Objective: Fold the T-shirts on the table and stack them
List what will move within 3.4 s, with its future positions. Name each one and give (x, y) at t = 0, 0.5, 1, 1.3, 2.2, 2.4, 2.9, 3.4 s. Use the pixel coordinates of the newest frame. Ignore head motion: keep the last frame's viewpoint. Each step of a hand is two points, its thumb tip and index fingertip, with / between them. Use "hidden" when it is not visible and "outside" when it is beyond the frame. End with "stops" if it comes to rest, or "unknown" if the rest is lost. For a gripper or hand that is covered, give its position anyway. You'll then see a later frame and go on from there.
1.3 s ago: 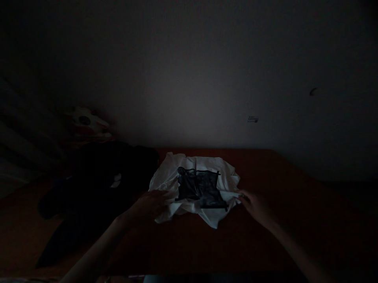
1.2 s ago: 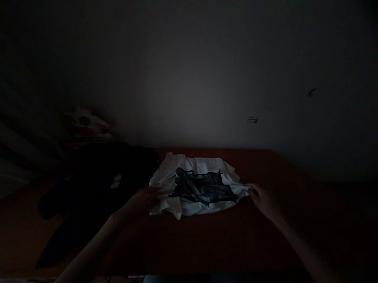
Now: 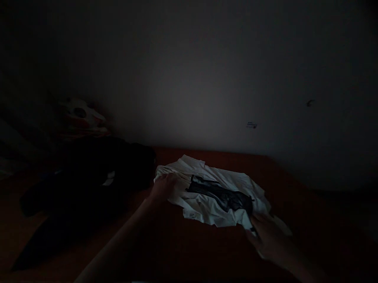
white T-shirt with dark print: (217, 196) (205, 206) (182, 217) (180, 212) (192, 209) (193, 210) (194, 213) (192, 207)
left hand: (173, 183)/(176, 178) (183, 193)/(180, 187) (158, 179)/(161, 171) (163, 185)/(166, 177) (162, 179)/(159, 177) (160, 178)/(162, 177) (153, 176)/(149, 178) (143, 170)/(147, 168)
right hand: (248, 228)/(244, 224) (210, 193)/(208, 192) (192, 205)/(189, 207) (201, 180)/(202, 175) (219, 180)/(221, 180) (218, 180)/(217, 181) (220, 181)/(222, 185) (232, 173)/(231, 173)

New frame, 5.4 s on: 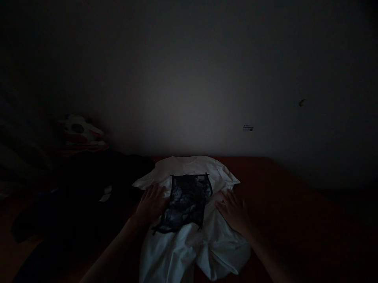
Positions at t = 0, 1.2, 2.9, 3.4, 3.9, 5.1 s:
white T-shirt with dark print: (192, 214) (192, 213) (195, 219) (197, 232) (197, 220) (197, 218)
left hand: (162, 199)/(166, 196) (125, 208)/(132, 206) (132, 201)/(138, 201) (156, 202)/(160, 198) (145, 196)/(145, 186) (139, 190)/(138, 188)
right hand: (217, 204)/(220, 194) (273, 218)/(265, 215) (253, 204)/(249, 204) (242, 216)/(239, 219) (234, 200)/(233, 192) (231, 197)/(231, 193)

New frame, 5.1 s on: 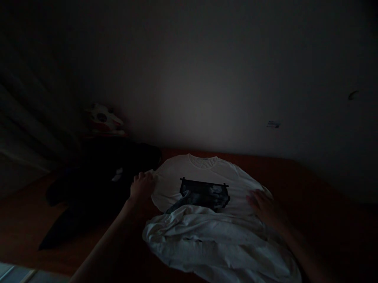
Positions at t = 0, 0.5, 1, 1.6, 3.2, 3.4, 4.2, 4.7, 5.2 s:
white T-shirt with dark print: (210, 214) (207, 209) (209, 208) (208, 210) (207, 209) (207, 209) (205, 210) (206, 208) (205, 207)
left hand: (154, 179)/(153, 177) (157, 180)/(159, 178) (171, 192)/(175, 188) (171, 195)/(175, 192) (188, 180)/(186, 170) (188, 178)/(184, 169) (188, 177)/(184, 168) (220, 173)/(218, 173) (230, 166)/(227, 162)
right hand: (248, 198)/(247, 193) (208, 179)/(208, 178) (180, 177)/(185, 174) (203, 177)/(204, 172) (244, 175)/(249, 175) unknown

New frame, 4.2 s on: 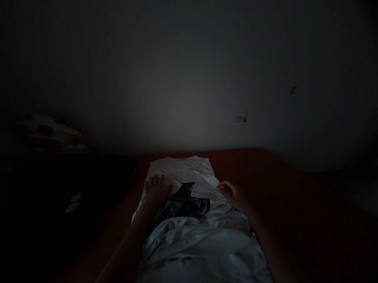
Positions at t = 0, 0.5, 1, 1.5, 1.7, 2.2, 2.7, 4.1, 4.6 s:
left hand: (169, 185)/(163, 175) (201, 173)/(199, 174) (210, 164)/(207, 161) (209, 167)/(207, 163) (210, 165)/(208, 161) (205, 177)/(200, 169) (195, 167)/(193, 166) (157, 183)/(158, 180) (136, 277)/(146, 241)
right hand: (219, 188)/(218, 187) (226, 189)/(222, 189) (227, 188)/(223, 190) (226, 189)/(223, 188) (226, 188)/(223, 188) (225, 187)/(223, 189) (226, 189)/(223, 188) (213, 198)/(209, 187) (247, 245)/(238, 226)

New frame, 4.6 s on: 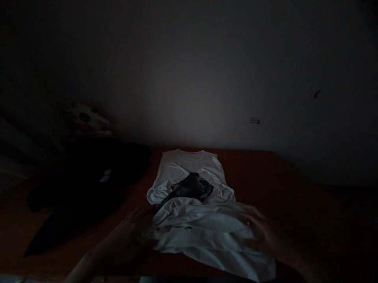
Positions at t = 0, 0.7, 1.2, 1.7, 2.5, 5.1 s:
white T-shirt with dark print: (195, 206) (191, 218) (192, 202) (192, 186) (190, 194) (184, 210)
left hand: (151, 234)/(159, 212) (131, 255)/(145, 239) (160, 200)/(168, 191) (141, 197)/(150, 191) (126, 205)/(129, 202) (156, 193)/(155, 190)
right hand: (242, 230)/(237, 215) (265, 250)/(260, 238) (224, 210)/(216, 197) (243, 194)/(242, 191) (269, 212)/(278, 217) (227, 197)/(231, 200)

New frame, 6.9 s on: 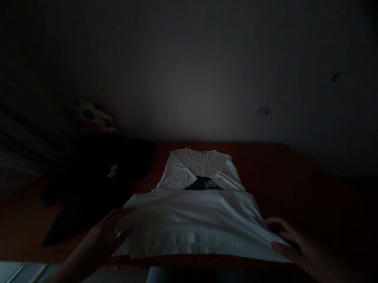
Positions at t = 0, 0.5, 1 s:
white T-shirt with dark print: (198, 206) (200, 199) (203, 190)
left hand: (129, 228)/(135, 213) (146, 160)/(149, 157) (161, 189)/(154, 188)
right hand: (274, 240)/(268, 229) (270, 176)/(265, 175) (248, 203)/(254, 202)

